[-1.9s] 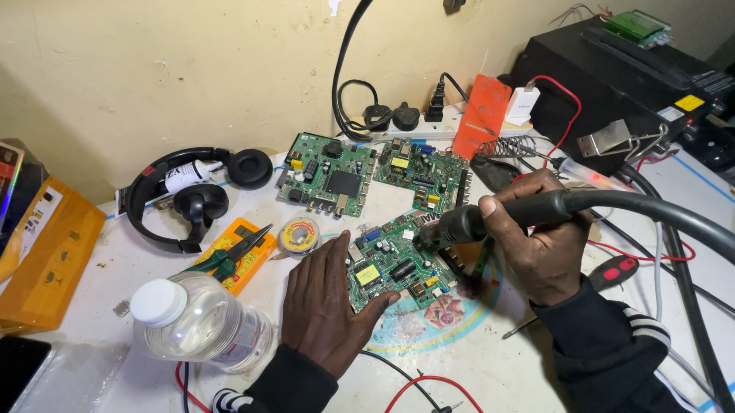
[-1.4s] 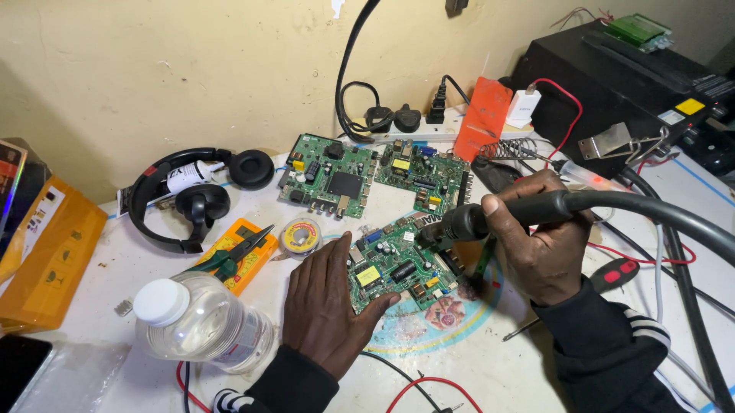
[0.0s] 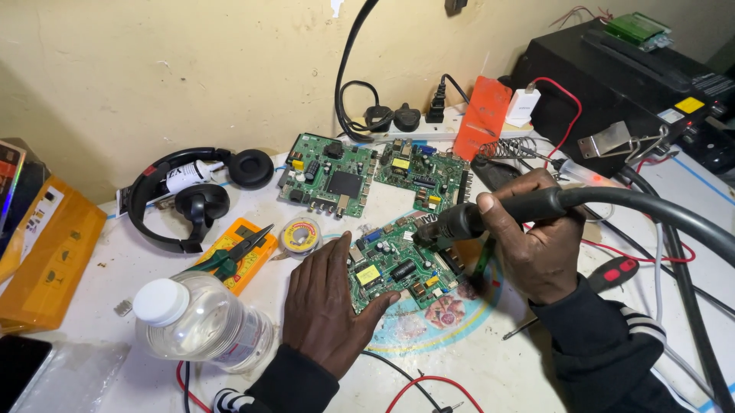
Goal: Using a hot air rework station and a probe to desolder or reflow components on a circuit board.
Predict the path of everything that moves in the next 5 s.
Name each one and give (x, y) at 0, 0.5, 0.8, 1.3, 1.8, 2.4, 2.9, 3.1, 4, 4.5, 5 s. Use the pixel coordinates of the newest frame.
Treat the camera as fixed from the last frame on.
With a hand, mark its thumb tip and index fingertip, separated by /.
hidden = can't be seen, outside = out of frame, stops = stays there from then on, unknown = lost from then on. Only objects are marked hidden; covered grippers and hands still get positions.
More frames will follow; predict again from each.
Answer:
black hot air gun with hose: (502, 212) (503, 211) (503, 211) (502, 211) (506, 207) (506, 205) (511, 206) (517, 204) (510, 209) (502, 211) (497, 216)
green-handled probe: (483, 262) (483, 262) (483, 262) (483, 262) (483, 262) (487, 258) (499, 275) (506, 295) (362, 265) (365, 270) (368, 268)
left hand: (395, 292)/(346, 233) (396, 292)/(347, 234) (395, 291)/(346, 233) (381, 280)/(348, 234) (372, 275)/(357, 243) (505, 348)/(519, 318) (525, 341)/(529, 312) (514, 342)/(519, 343) (353, 286)/(342, 267) (361, 283)/(355, 266) (364, 284)/(358, 264)
right hand: (487, 194)/(499, 211) (488, 193)/(499, 211) (488, 193)/(498, 210) (488, 194)/(498, 209) (492, 191)/(502, 207) (493, 188)/(503, 201) (499, 188)/(510, 202) (503, 185)/(516, 202) (496, 190)/(510, 207) (486, 193)/(498, 213) (480, 199)/(489, 213)

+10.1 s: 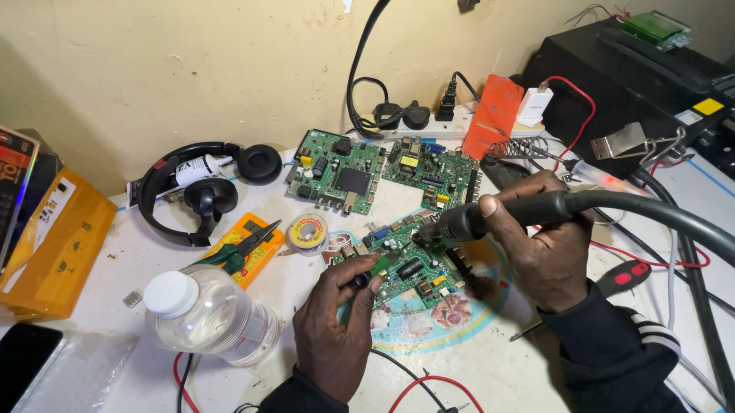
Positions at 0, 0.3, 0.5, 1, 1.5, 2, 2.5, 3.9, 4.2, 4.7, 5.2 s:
right hand: (489, 198)/(501, 214) (494, 197)/(509, 211) (494, 196)/(508, 212) (486, 200)/(497, 213) (492, 200)/(505, 214) (485, 204)/(498, 218) (496, 196)/(509, 213) (500, 188)/(513, 207) (499, 187)/(512, 207) (497, 187)/(510, 204) (491, 189)/(502, 205)

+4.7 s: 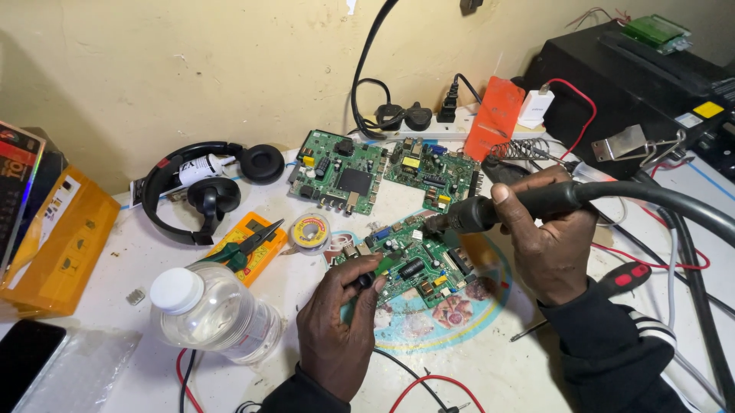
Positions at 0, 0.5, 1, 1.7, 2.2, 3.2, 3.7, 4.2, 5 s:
black hot air gun with hose: (512, 206) (507, 208) (507, 211) (504, 217) stops
right hand: (499, 187)/(512, 204) (493, 189)/(504, 205) (492, 192)/(505, 210) (490, 198)/(499, 213) (494, 198)/(505, 213) (484, 205)/(496, 218) (492, 202)/(501, 216) stops

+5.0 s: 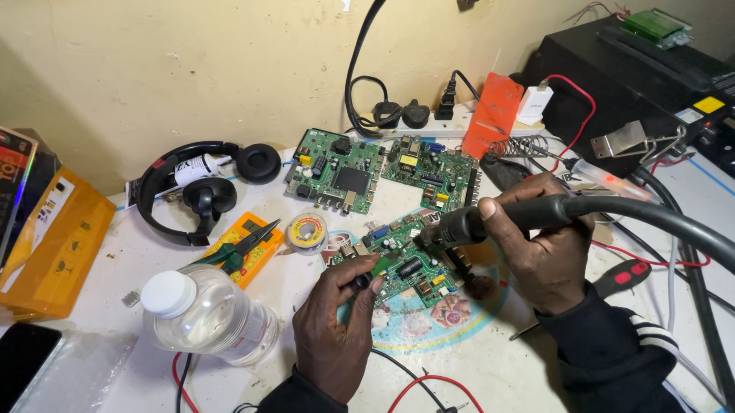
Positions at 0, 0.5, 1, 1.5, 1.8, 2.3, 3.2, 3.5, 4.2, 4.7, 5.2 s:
right hand: (487, 200)/(498, 215) (494, 197)/(508, 214) (497, 193)/(508, 211) (499, 192)/(510, 211) (496, 196)/(506, 214) (486, 199)/(494, 214) (483, 196)/(491, 210) (484, 197)/(492, 209) (482, 203)/(495, 215) (483, 204)/(494, 214) (491, 200)/(505, 215)

